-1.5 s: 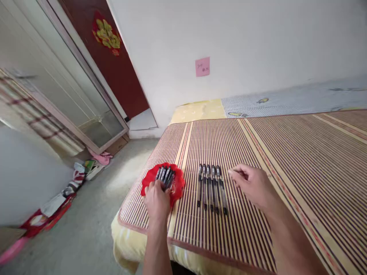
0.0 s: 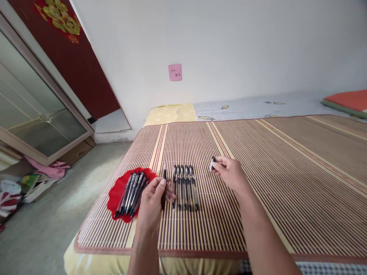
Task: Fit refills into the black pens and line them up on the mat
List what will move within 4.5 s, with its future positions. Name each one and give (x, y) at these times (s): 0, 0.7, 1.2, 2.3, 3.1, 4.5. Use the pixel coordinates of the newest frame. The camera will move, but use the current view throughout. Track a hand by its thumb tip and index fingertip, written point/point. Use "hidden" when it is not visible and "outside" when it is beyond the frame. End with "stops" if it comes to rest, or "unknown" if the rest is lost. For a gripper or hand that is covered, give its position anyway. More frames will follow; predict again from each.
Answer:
black pen with clear barrel: (164, 189) (167, 191) (167, 190) (170, 191) (172, 190) (190, 196)
black and clear pen cap: (212, 163) (199, 170) (196, 170) (196, 169) (195, 170) hidden
left hand: (167, 178)/(169, 182) (170, 178)/(172, 182) (171, 179)/(173, 182) (174, 178)/(175, 182) (176, 180)/(177, 184) (192, 182)/(194, 195)
right hand: (212, 163)/(209, 162) (203, 169)/(198, 164) (201, 175)/(194, 166) (199, 176)/(193, 165) (197, 175)/(192, 163) (191, 171)/(188, 174)

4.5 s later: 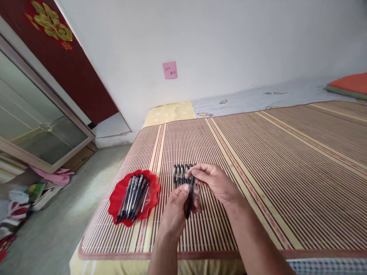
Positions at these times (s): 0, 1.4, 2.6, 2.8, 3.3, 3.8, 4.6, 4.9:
black pen with clear barrel: (190, 197) (190, 200) (187, 195) (184, 193) (185, 196) (190, 200) (200, 195) (203, 194)
black pen refill with tip: hidden (215, 166) (201, 179) (196, 174) (194, 179) (188, 183) hidden hidden
left hand: (191, 183)/(195, 195) (195, 191)/(190, 203) (199, 193)/(196, 201) (193, 187)/(191, 196) (196, 189)/(192, 198) (190, 183)/(197, 200) (197, 196)/(201, 195) (203, 206)/(205, 196)
right hand: (190, 172)/(187, 174) (227, 150)/(228, 147) (203, 163)/(200, 159) (201, 164)/(198, 161) (195, 163)/(197, 166) (183, 175)/(188, 176) (202, 177)/(203, 178) (206, 184)/(203, 184)

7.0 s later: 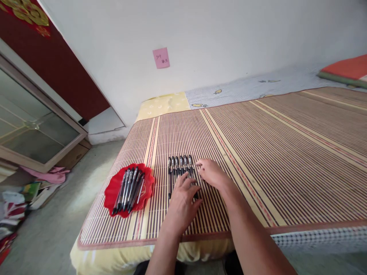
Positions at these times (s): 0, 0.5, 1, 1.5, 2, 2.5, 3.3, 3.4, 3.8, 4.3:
black pen with clear barrel: hidden hidden hidden (123, 188) (174, 170) (188, 174) (167, 182) (167, 183) (165, 183) (161, 180)
black and clear pen cap: hidden hidden hidden hidden (174, 150) (195, 157) (197, 157) (197, 158) (196, 159) (194, 158)
left hand: (198, 200)/(202, 189) (189, 185)/(189, 191) (110, 192)/(113, 193) (122, 186)/(122, 190) (177, 167)/(173, 168) (194, 174)/(191, 182) (170, 170)/(170, 175) (170, 170)/(170, 175) (167, 170)/(167, 175) (163, 170)/(163, 175)
right hand: (202, 170)/(194, 167) (203, 152)/(202, 154) (215, 144)/(214, 145) (217, 142)/(215, 143) (199, 149)/(192, 148) (191, 154)/(192, 160) (194, 158)/(196, 158) (195, 158)/(196, 159) (201, 165)/(192, 154) (193, 163)/(188, 153)

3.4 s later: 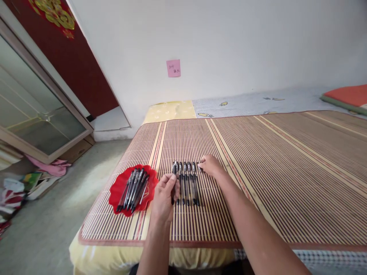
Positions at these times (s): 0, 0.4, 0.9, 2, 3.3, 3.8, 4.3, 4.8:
black pen with clear barrel: (173, 186) (171, 186) (168, 183) (168, 184) (183, 188) (186, 189) (188, 190) (191, 192)
left hand: (178, 174)/(176, 179) (175, 174)/(174, 179) (171, 174)/(169, 178) (172, 174)/(170, 178) (186, 177)/(189, 188) (190, 178)/(189, 185) (190, 178)/(192, 191) (197, 181)/(195, 187)
right hand: (199, 165)/(200, 166) (204, 173)/(196, 161) (196, 170)/(192, 159) (200, 172)/(193, 163) (188, 167)/(186, 169) (191, 167)/(187, 169) (192, 172)/(189, 171) (196, 172)/(192, 170)

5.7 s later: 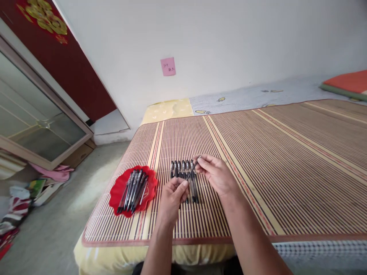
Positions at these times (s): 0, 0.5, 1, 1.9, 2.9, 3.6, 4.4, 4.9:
black pen with clear barrel: (181, 191) (186, 191) (196, 191) (202, 188) stops
left hand: (189, 180)/(186, 187) (188, 178)/(193, 187) (194, 179)/(201, 193) (205, 204)/(207, 196) (205, 205)/(210, 198) (202, 204)/(211, 203) (198, 192)/(196, 199) (133, 182)/(129, 203)
right hand: (195, 160)/(193, 159) (189, 162)/(188, 164) (189, 168)/(191, 170) (203, 174)/(198, 171) (206, 177)/(202, 176) (205, 179)/(205, 180) (210, 168)/(208, 171) (222, 152)/(221, 152)

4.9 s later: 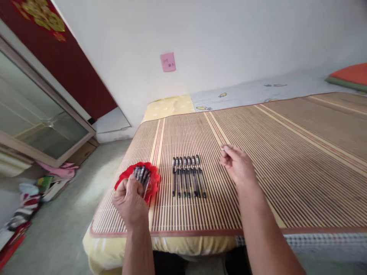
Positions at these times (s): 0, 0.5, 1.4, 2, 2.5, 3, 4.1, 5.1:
black pen with clear barrel: hidden hidden (129, 185) (216, 239) (216, 271) outside outside (226, 196)
black and clear pen cap: hidden hidden hidden (224, 221) (223, 240) outside outside (204, 160)
left hand: (137, 177)/(134, 196) (108, 183)/(115, 191) (135, 186)/(133, 189) outside/(220, 253) unknown
right hand: (225, 147)/(223, 148) (224, 151)/(227, 149) (222, 155)/(222, 152) (209, 216)/(203, 219) (213, 243)/(210, 241) outside (284, 274)/(257, 257) (203, 156)/(206, 159)

